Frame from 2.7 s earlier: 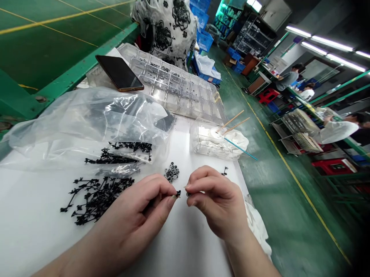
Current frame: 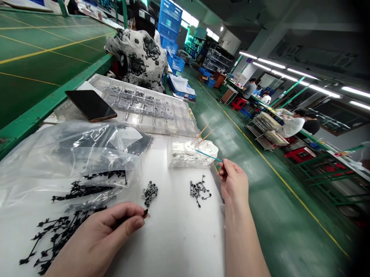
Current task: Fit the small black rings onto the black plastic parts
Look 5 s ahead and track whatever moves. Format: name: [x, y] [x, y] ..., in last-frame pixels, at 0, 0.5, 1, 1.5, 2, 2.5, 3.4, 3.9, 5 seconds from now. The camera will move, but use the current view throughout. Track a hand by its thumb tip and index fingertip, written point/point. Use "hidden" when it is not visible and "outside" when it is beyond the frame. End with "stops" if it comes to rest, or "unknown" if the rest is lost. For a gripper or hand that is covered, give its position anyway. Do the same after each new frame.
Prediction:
thin blue brush: [206, 155] [208, 155] [186, 188] [186, 189] [209, 158] [207, 154] stops
black plastic stem part: [145, 213] [143, 211] [139, 208] [139, 209] [142, 209] [141, 208] [138, 205] [146, 215] [147, 215]
left hand: [144, 213]/[140, 221] [142, 209]/[139, 223] [138, 207]/[137, 222] stops
right hand: [222, 158]/[223, 162] [231, 162]/[230, 162] [213, 175]/[211, 177] [211, 175]/[209, 177] [227, 162]/[225, 165] [227, 156]/[228, 159] [154, 202]/[148, 205] [156, 213]/[149, 212] [148, 220]/[142, 215]

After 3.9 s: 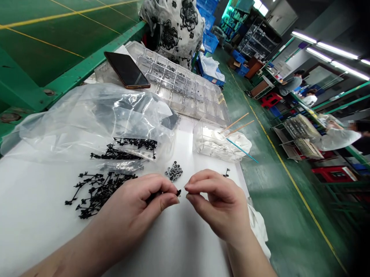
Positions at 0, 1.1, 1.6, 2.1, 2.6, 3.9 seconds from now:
black plastic stem part: [177, 193] [179, 194] [178, 196] [179, 199] [191, 210] [174, 205]
small black ring: [187, 193] [182, 194] [179, 196] [181, 199] [193, 198] hidden
left hand: [178, 191]/[176, 206] [175, 191]/[173, 211] [174, 191]/[175, 206] [168, 194]/[167, 208] [165, 183]/[159, 177] [178, 200]/[173, 195]
right hand: [188, 194]/[185, 192] [178, 199]/[176, 193] [179, 201]/[176, 195] [176, 204]/[177, 201] [195, 207]/[193, 199] [186, 209]/[177, 208]

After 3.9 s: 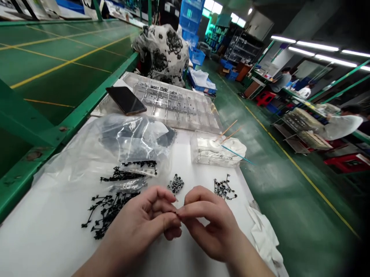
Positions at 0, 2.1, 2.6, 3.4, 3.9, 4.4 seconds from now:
thin blue brush: [235, 153] [240, 149] [240, 149] [212, 186] stops
right hand: [187, 219]/[177, 218] [263, 156]/[257, 159] [264, 156]/[259, 158] [249, 171]/[242, 175] [246, 172]/[240, 177] [244, 172]/[239, 180]

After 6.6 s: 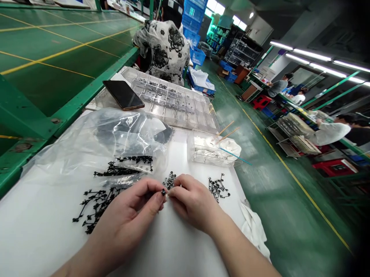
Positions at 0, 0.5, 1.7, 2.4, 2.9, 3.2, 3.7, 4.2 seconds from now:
black plastic stem part: [163, 192] [169, 199] [171, 202] [172, 199] [171, 205] [176, 206] [170, 199] [166, 197]
small black ring: hidden [184, 195] [172, 202] [174, 199] [177, 206] [183, 202] hidden hidden
left hand: [162, 192]/[163, 201] [168, 199]/[171, 208] [166, 202]/[170, 214] [161, 201]/[173, 207] [167, 203]/[177, 206] [164, 201]/[171, 209] [167, 197]/[165, 201] [164, 193]/[163, 199]
right hand: [174, 194]/[170, 198] [186, 198]/[185, 197] [171, 210]/[170, 202] [174, 201]/[173, 206] [173, 221]/[182, 213] [182, 211]/[186, 204] [172, 213]/[174, 203] [263, 160]/[259, 163]

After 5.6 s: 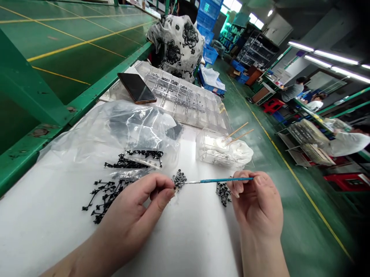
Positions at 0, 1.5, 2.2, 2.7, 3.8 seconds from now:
thin blue brush: [220, 180] [243, 156] stops
black plastic stem part: [174, 188] [171, 187] [176, 189] [183, 194] [186, 200]
small black ring: hidden hidden hidden [194, 194] [189, 200]
left hand: [170, 187]/[172, 196] [168, 191]/[166, 189] [173, 189]/[175, 196] [177, 196]/[181, 206] [179, 202]/[184, 212]
right hand: [255, 176]/[249, 179] [268, 160]/[263, 168] [182, 189]/[176, 192] [195, 192]/[192, 191] [189, 202]/[188, 198]

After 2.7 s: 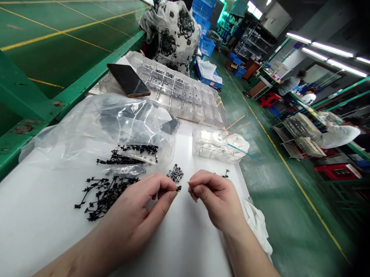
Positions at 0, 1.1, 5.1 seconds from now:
black plastic stem part: [178, 189] [182, 194] [246, 269]
small black ring: [190, 188] [185, 194] hidden
right hand: [191, 186]/[188, 185] [184, 196]/[184, 192] outside/[243, 254]

